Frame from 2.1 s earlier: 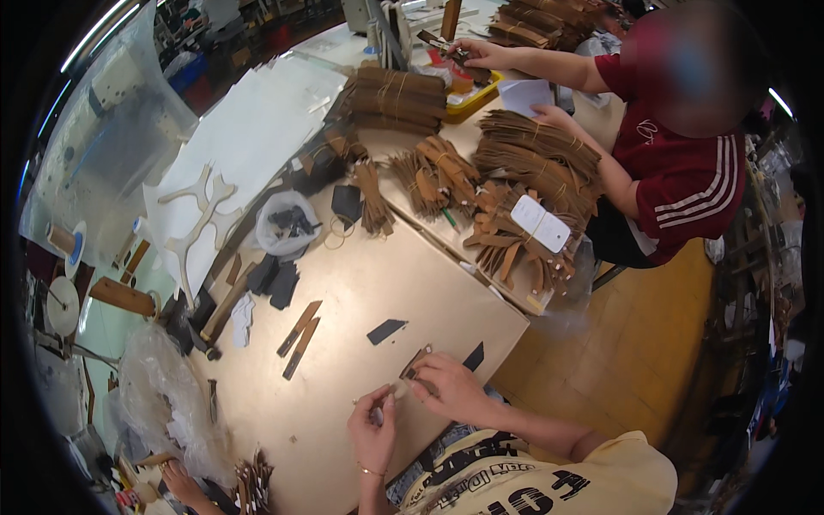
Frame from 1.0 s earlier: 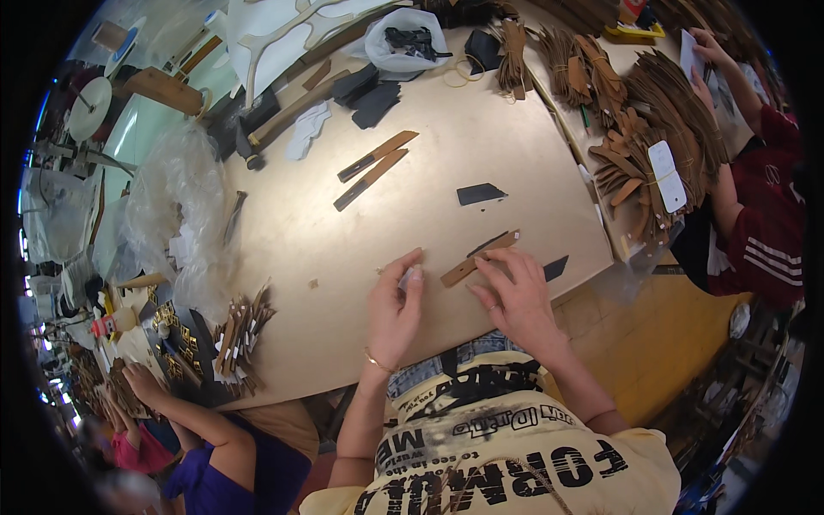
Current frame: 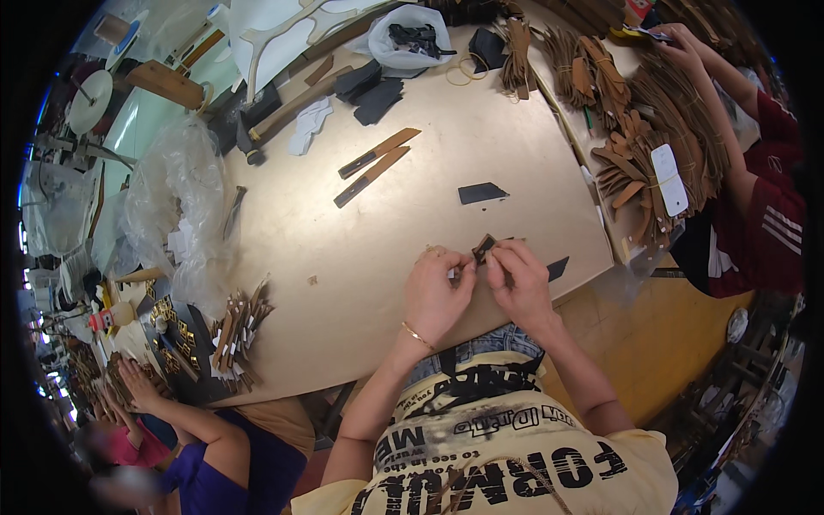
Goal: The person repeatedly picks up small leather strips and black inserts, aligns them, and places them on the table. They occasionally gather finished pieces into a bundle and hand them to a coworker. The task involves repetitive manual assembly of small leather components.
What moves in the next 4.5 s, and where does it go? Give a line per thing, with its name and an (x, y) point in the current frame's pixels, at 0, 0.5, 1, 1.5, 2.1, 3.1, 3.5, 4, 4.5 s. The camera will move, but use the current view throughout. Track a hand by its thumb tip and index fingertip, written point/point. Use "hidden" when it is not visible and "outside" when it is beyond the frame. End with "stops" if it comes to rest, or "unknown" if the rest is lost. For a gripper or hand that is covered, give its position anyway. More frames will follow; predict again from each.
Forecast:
brown leather strip: (485, 246) (489, 245) (488, 245) (487, 246) (491, 248) (287, 296) hidden hidden hidden
black insert: (556, 269) (556, 269) (556, 269) (556, 269) (556, 269) (549, 272) (546, 273) (468, 254) (467, 243)
small white patch: (453, 273) (448, 274) (466, 262) (472, 260) (473, 249) hidden hidden hidden hidden
left hand: (472, 263)/(466, 268) (456, 274)/(456, 241) (461, 254)/(457, 249) (464, 251)/(462, 257) (462, 248)/(459, 250) (311, 307)/(306, 293) (209, 325)/(193, 322) (357, 205)/(348, 190) (365, 205)/(368, 195)
right hand: (490, 259)/(492, 251) (497, 255)/(498, 249) (497, 256)/(497, 250) (493, 258)/(495, 249) (484, 290)/(479, 259) (498, 264)/(498, 240) (559, 267)/(569, 255) (482, 251)/(489, 244) (535, 250)/(538, 228)

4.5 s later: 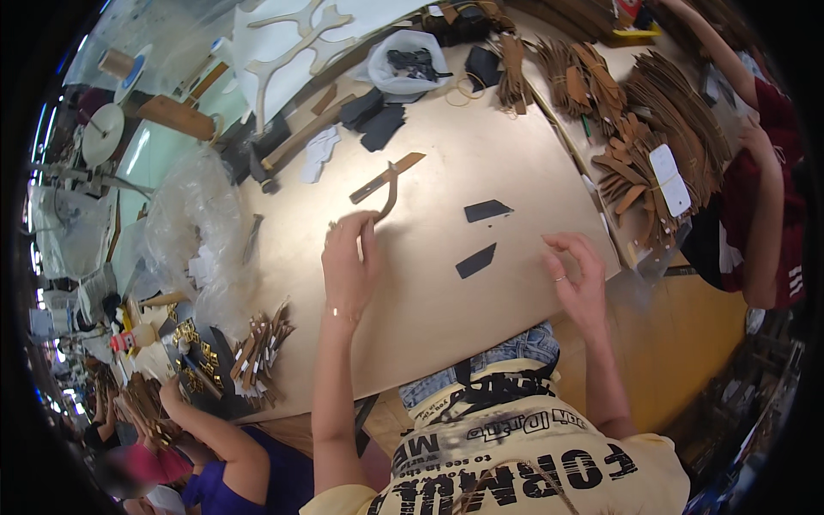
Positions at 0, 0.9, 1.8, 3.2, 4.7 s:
brown leather strip: (390, 197) (476, 270) (475, 267) (475, 262) (498, 236)
left hand: (377, 228)/(378, 219) (446, 291)/(446, 280) (443, 290)/(453, 276) (447, 285)/(443, 256) (337, 166)/(330, 167)
right hand: (541, 262)/(543, 240) (488, 265)/(490, 240) (487, 262)/(497, 236) (484, 283)/(473, 261) (493, 240)/(492, 232)

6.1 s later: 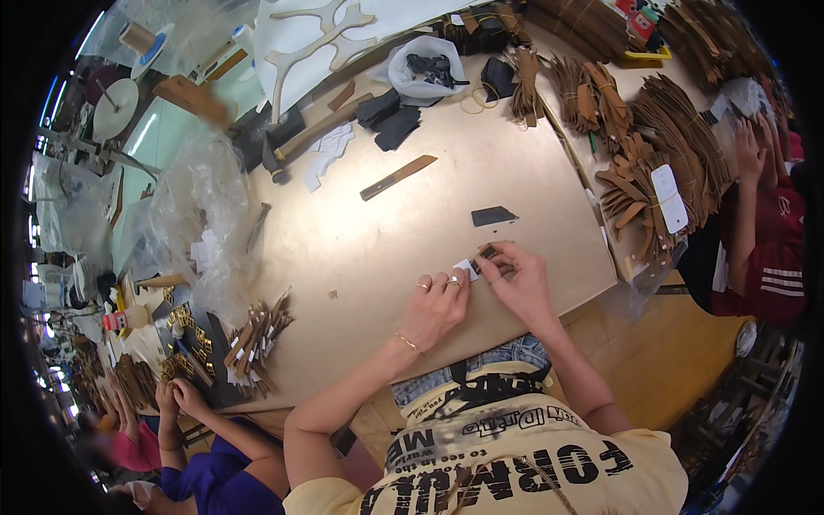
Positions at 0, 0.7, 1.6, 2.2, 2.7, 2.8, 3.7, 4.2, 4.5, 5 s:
brown leather strip: (487, 256) (477, 266) (262, 324) hidden hidden hidden hidden hidden hidden hidden
brown leather strip: (398, 176) (398, 176) (398, 176) (408, 165) (464, 260) (474, 271) (456, 248) (426, 213) (396, 173) (398, 156)
black insert: (493, 215) (493, 215) (493, 215) (491, 217) (472, 249) (474, 253) (437, 186) (428, 177) stops
left hand: (454, 293)/(461, 274) (464, 288)/(465, 267) (238, 330)/(229, 325) (402, 176)/(399, 171) (440, 260)/(443, 258) (455, 269)/(457, 268) (441, 252)/(444, 249) (406, 215)/(406, 209) (381, 179)/(380, 175) (382, 158)/(380, 157)
right hand: (481, 263)/(482, 250) (496, 270)/(494, 245) (488, 264)/(485, 244) (504, 251)/(505, 224) (495, 281)/(495, 250) (514, 264)/(512, 235) (463, 195)/(470, 191) (424, 128)/(428, 115) (403, 122)/(405, 104) (385, 120)/(393, 113)

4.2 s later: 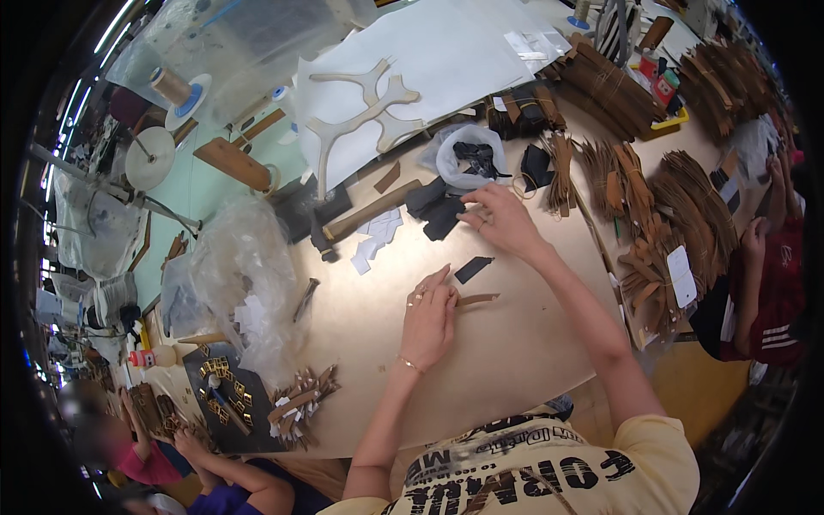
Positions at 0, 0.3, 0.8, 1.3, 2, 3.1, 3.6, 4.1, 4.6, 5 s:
brown leather strip: (469, 300) (442, 261) (442, 242) (446, 238) (424, 242) (516, 338) (504, 321) stops
black insert: hidden hidden hidden hidden (521, 262) (501, 314) stops
left hand: (449, 299)/(450, 293) (426, 263)/(425, 259) (426, 241)/(423, 239) (432, 235)/(427, 232) (410, 253)/(411, 251) (499, 352)/(500, 340) (488, 344)/(488, 338) (486, 345)/(492, 331) stops
right hand: (466, 215)/(469, 200) (447, 208)/(449, 191) (429, 203)/(436, 196) (431, 203)/(436, 196) (526, 270)/(528, 254) (534, 323)/(529, 296) (510, 316)/(511, 301) stops

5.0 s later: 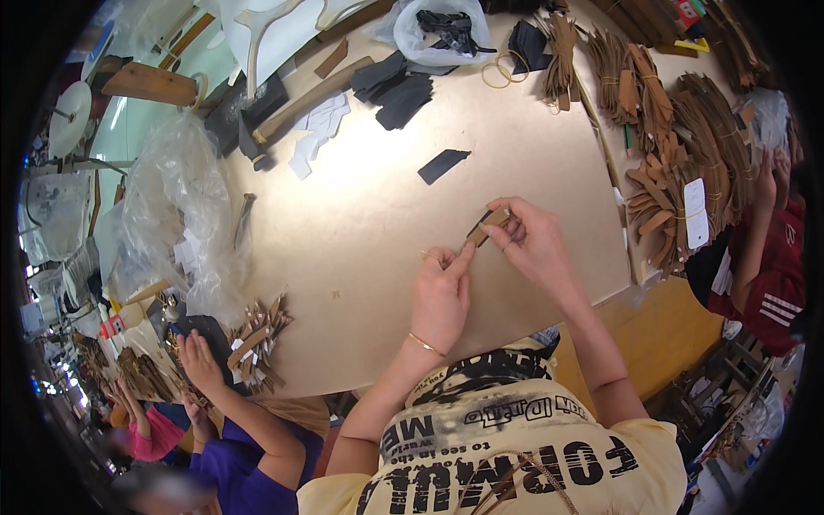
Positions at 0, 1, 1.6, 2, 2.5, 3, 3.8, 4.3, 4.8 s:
brown leather strip: (483, 230) (484, 224) (484, 225) (489, 221) (485, 224) (486, 219) (468, 237) (479, 223) (254, 324)
small white patch: hidden hidden hidden hidden (388, 217) (462, 237) (457, 234) (330, 297) (243, 341)
left hand: (462, 265)/(473, 245) (461, 261)/(466, 246) (467, 260)/(469, 246) (334, 183)/(315, 171) (378, 230)/(373, 235) (464, 262)/(462, 262) (459, 257)/(450, 233) (473, 237)/(461, 226) (257, 342)/(247, 337)
right hand: (491, 228)/(495, 209) (487, 248)/(482, 229) (487, 232)/(486, 219) (489, 233)/(486, 218) (482, 231)/(483, 210) (482, 229)/(482, 211) (488, 251)/(481, 218) (501, 219)/(500, 208) (414, 302)/(401, 283)

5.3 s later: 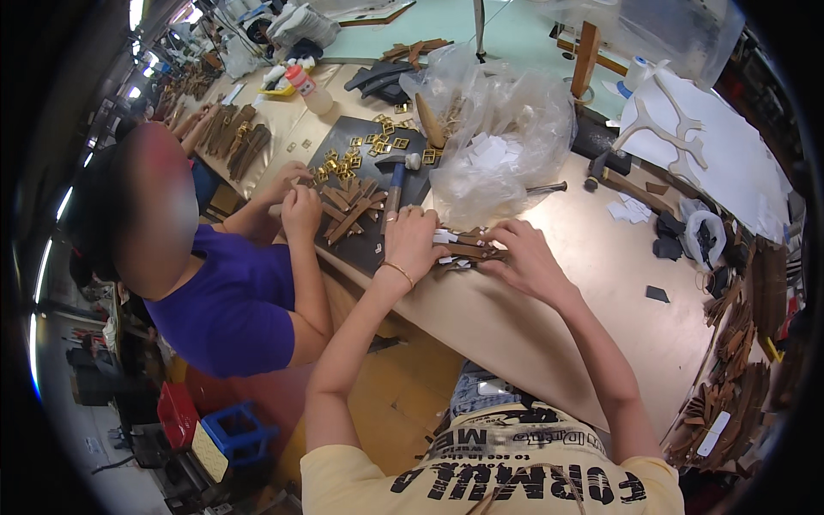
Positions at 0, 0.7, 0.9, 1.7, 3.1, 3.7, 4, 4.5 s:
bundle of leather strips with white patches: (466, 248) (465, 259) (466, 259) (471, 269) (482, 287) (467, 279) (465, 275) (497, 301)
left hand: (445, 251)/(436, 226) (458, 280)/(455, 257) (462, 283)/(456, 264) (470, 299)/(472, 273) (480, 314)/(477, 270) (450, 289)/(450, 255) (450, 283)/(448, 252) (488, 320)/(485, 297)
right hand: (488, 270)/(488, 241) (484, 281)/(479, 255) (482, 279)/(478, 253) (489, 297)/(481, 252) (498, 312)/(487, 271) (582, 316)/(596, 298) (668, 437)/(673, 438) (682, 284)/(689, 288)

